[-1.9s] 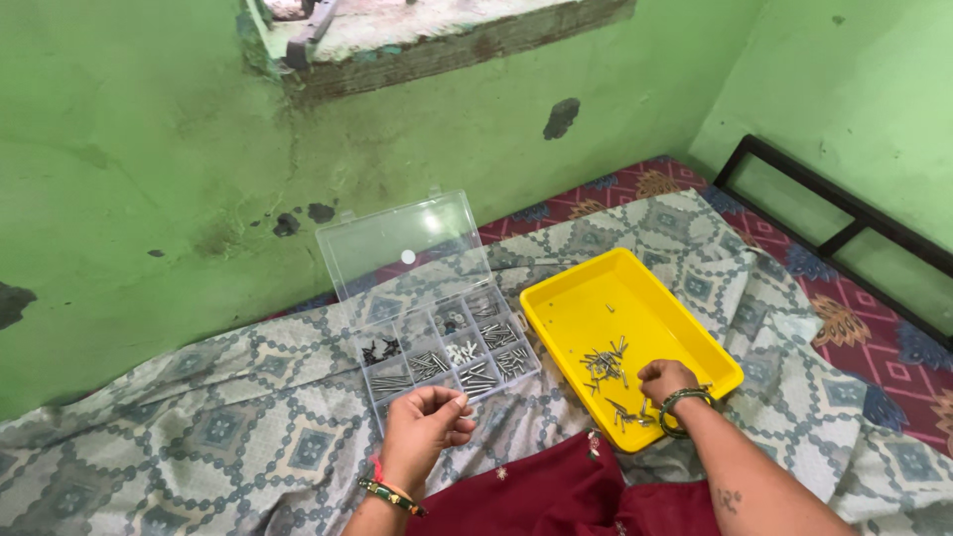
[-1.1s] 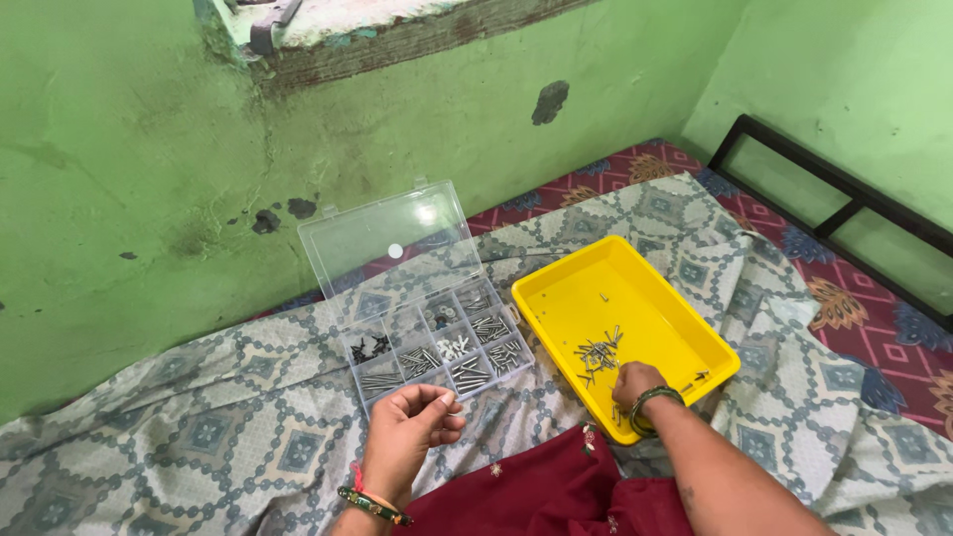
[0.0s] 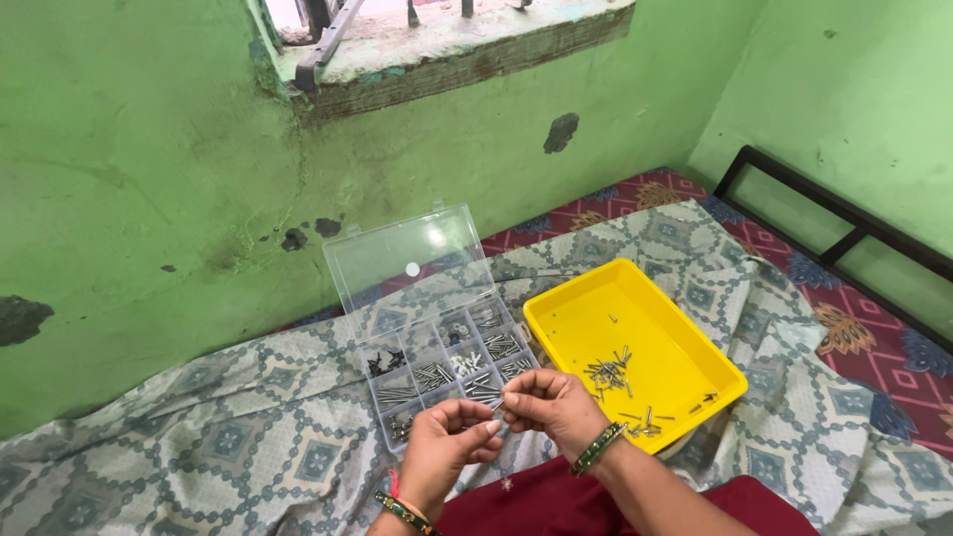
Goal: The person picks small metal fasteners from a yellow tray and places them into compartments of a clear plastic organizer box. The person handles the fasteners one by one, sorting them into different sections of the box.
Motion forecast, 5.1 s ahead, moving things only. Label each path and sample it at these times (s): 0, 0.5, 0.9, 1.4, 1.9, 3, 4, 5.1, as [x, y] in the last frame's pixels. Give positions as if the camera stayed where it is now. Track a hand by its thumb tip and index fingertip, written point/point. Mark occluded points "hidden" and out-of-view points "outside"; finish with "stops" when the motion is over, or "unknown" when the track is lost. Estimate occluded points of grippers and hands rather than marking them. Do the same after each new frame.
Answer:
left hand: [491, 423]/[491, 418] [487, 416]/[492, 411] [493, 419]/[496, 412] [496, 421]/[499, 412] [484, 410]/[489, 403] [479, 416]/[485, 422] [464, 407]/[471, 412] [466, 409]/[474, 414]
right hand: [515, 396]/[509, 392] [510, 413]/[504, 404] [504, 425]/[495, 408] [507, 424]/[501, 401] [509, 412]/[507, 383] [503, 430]/[500, 427] [633, 383]/[630, 373] [635, 390]/[622, 378]

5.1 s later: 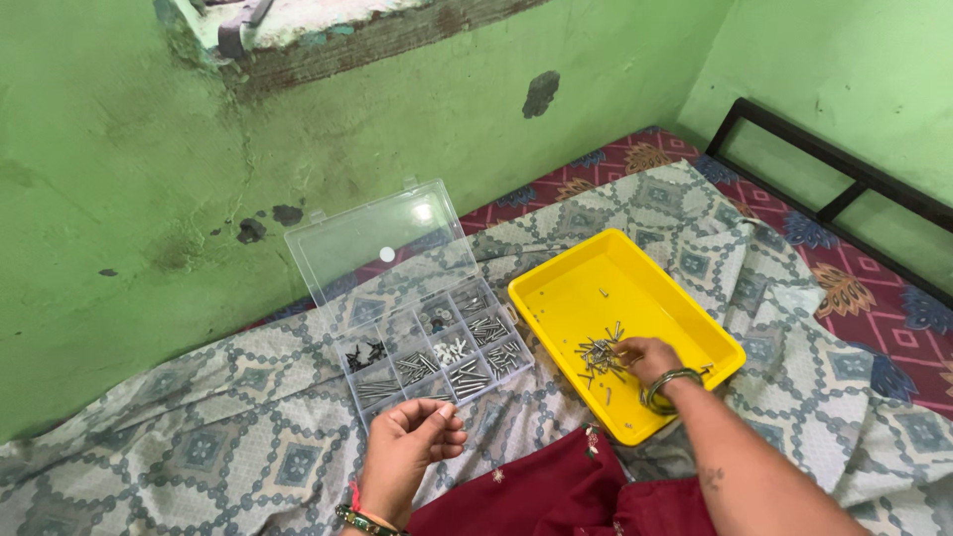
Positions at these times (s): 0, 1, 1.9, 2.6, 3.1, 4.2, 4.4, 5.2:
small silver screw: hidden hidden [484, 375] [472, 413] [485, 409] [469, 409] [476, 412] [479, 415]
left hand: [443, 407]/[453, 411] [444, 408]/[454, 412] [457, 409]/[464, 407] [467, 422]/[487, 415] [485, 431]/[493, 426] [464, 421]/[470, 408] [468, 426]/[474, 409] [471, 416]/[472, 419]
right hand: [631, 365]/[616, 353] [610, 384]/[609, 378] [489, 379]/[485, 370] [480, 421]/[479, 411] [491, 420]/[484, 406] [491, 420]/[482, 408] [489, 419]/[478, 409] [482, 428]/[470, 421]

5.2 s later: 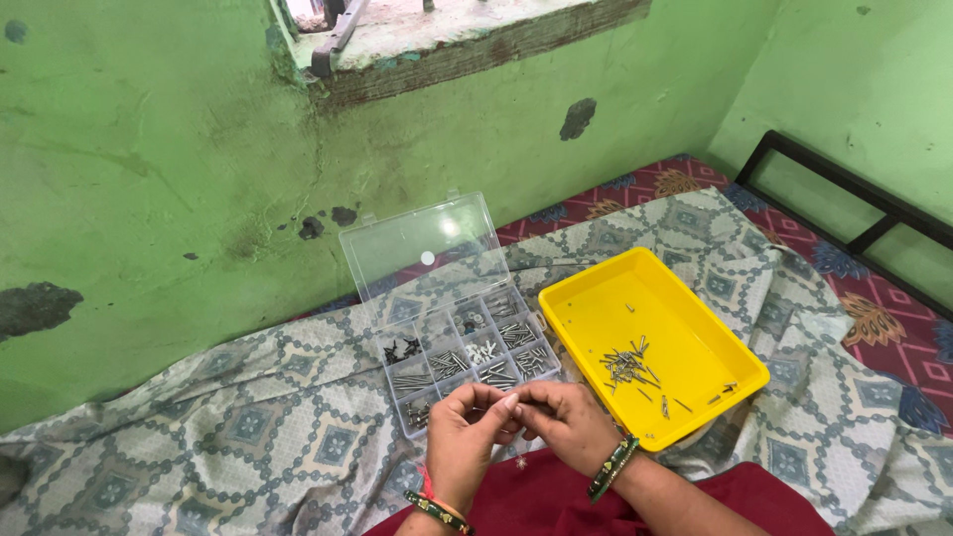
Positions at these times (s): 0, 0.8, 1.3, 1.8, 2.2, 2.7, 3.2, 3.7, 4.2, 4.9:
small silver screw: [517, 399] [476, 408] hidden hidden hidden hidden hidden hidden hidden hidden
small silver screw: hidden hidden hidden hidden hidden hidden hidden hidden [574, 337] [512, 388]
left hand: [510, 398]/[510, 401] [498, 402]/[495, 393] [482, 388]/[486, 386] [478, 388]/[481, 387] [472, 384]/[477, 382] [467, 383]/[474, 383] [471, 384]/[478, 384] [469, 384]/[475, 386] [481, 386]/[488, 387] [507, 398]/[506, 391]
right hand: [519, 411]/[507, 405] [542, 395]/[534, 391] [535, 365]/[529, 364] [620, 344]/[618, 335] [656, 417]/[659, 414] [646, 421]/[637, 433] [671, 356]/[665, 340] [651, 375]/[649, 371] [582, 334]/[578, 337] [522, 405]/[515, 397]

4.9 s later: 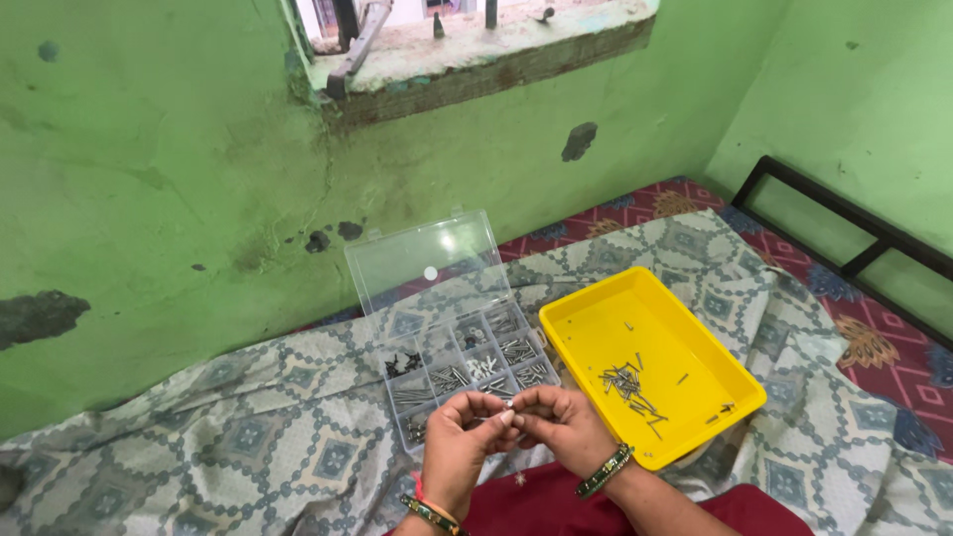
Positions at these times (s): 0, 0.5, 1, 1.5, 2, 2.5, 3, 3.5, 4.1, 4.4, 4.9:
small silver screw: [509, 402] [514, 411] [509, 406] [510, 411] [496, 420] hidden hidden hidden hidden hidden hidden
left hand: [504, 412]/[504, 405] [508, 421]/[513, 406] [501, 410]/[508, 404] [502, 416]/[508, 411] [498, 409]/[498, 437] [487, 414]/[487, 426] [482, 408]/[485, 418] [492, 415]/[496, 425] stops
right hand: [519, 419]/[512, 411] [521, 420]/[518, 412] [520, 419]/[519, 409] [522, 418]/[517, 409] [507, 436]/[501, 429] [532, 448]/[530, 447] [579, 335]/[574, 327] [653, 434]/[647, 441] [674, 391]/[670, 377] [640, 401]/[647, 385] [640, 378]/[643, 378]

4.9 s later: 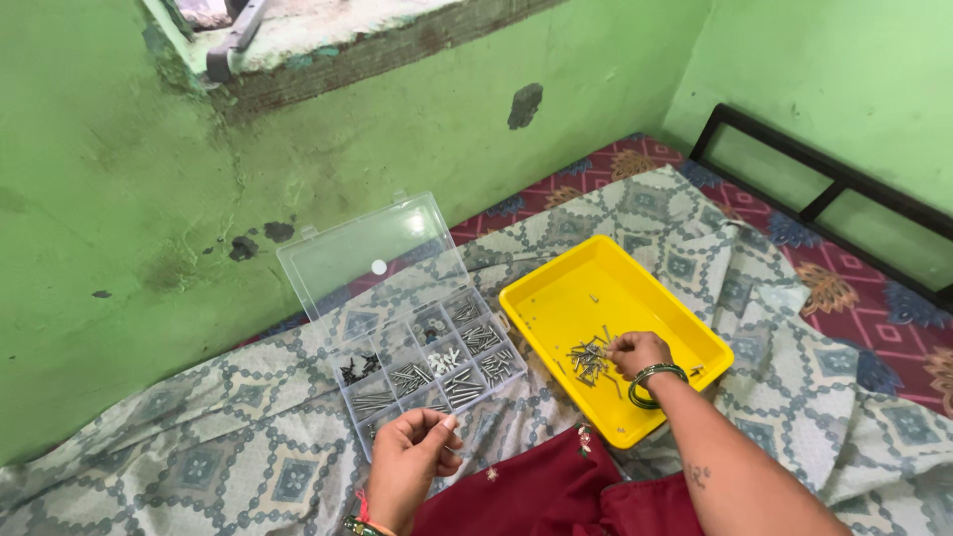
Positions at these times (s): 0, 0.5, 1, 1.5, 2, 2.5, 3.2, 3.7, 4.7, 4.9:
small silver screw: [608, 350] [582, 336] [469, 412] [468, 413] [469, 417] [464, 417] [457, 420] hidden hidden hidden
left hand: [448, 419]/[454, 427] [450, 418]/[456, 428] [462, 425]/[464, 419] [468, 428]/[467, 415] [478, 430]/[472, 417] [456, 421]/[460, 414] [457, 419]/[471, 437] [446, 409]/[459, 448] [424, 406]/[436, 423] [414, 405]/[430, 415]
right hand: [610, 355]/[613, 355] [588, 338]/[585, 337] [482, 418]/[472, 403] [480, 425]/[472, 401] [476, 428]/[470, 399] [476, 423]/[472, 388] [471, 433]/[466, 418] [481, 435]/[476, 430] [605, 360]/[603, 350] [629, 384]/[626, 379]

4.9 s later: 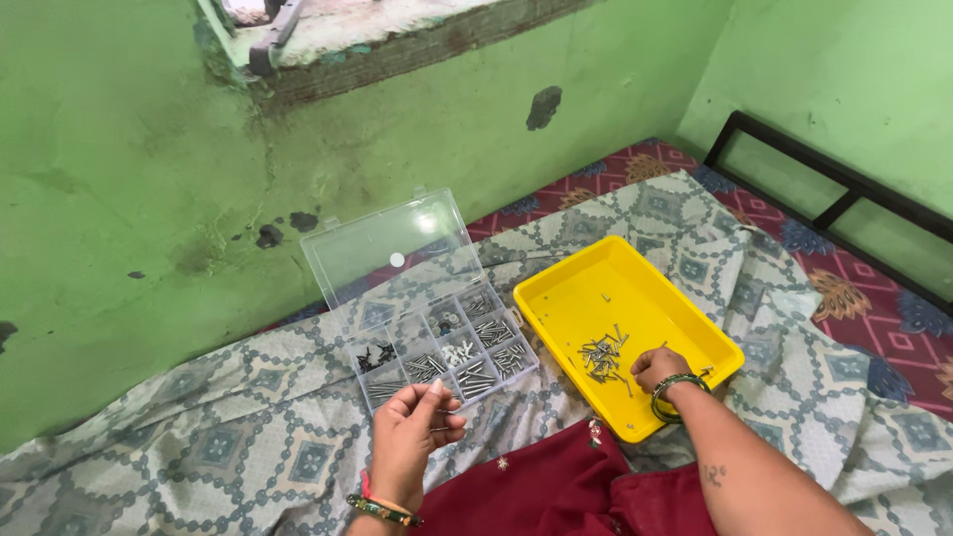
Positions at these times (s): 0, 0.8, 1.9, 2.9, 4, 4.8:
left hand: [433, 385]/[447, 396] [438, 384]/[451, 396] [464, 394]/[475, 401] [452, 383]/[471, 409] [479, 407]/[475, 399] [477, 406]/[474, 398]
right hand: [637, 378]/[635, 373] [626, 371]/[628, 369] [493, 404]/[488, 389] [490, 407]/[490, 396] [497, 400]/[495, 389] [499, 397]/[492, 374]

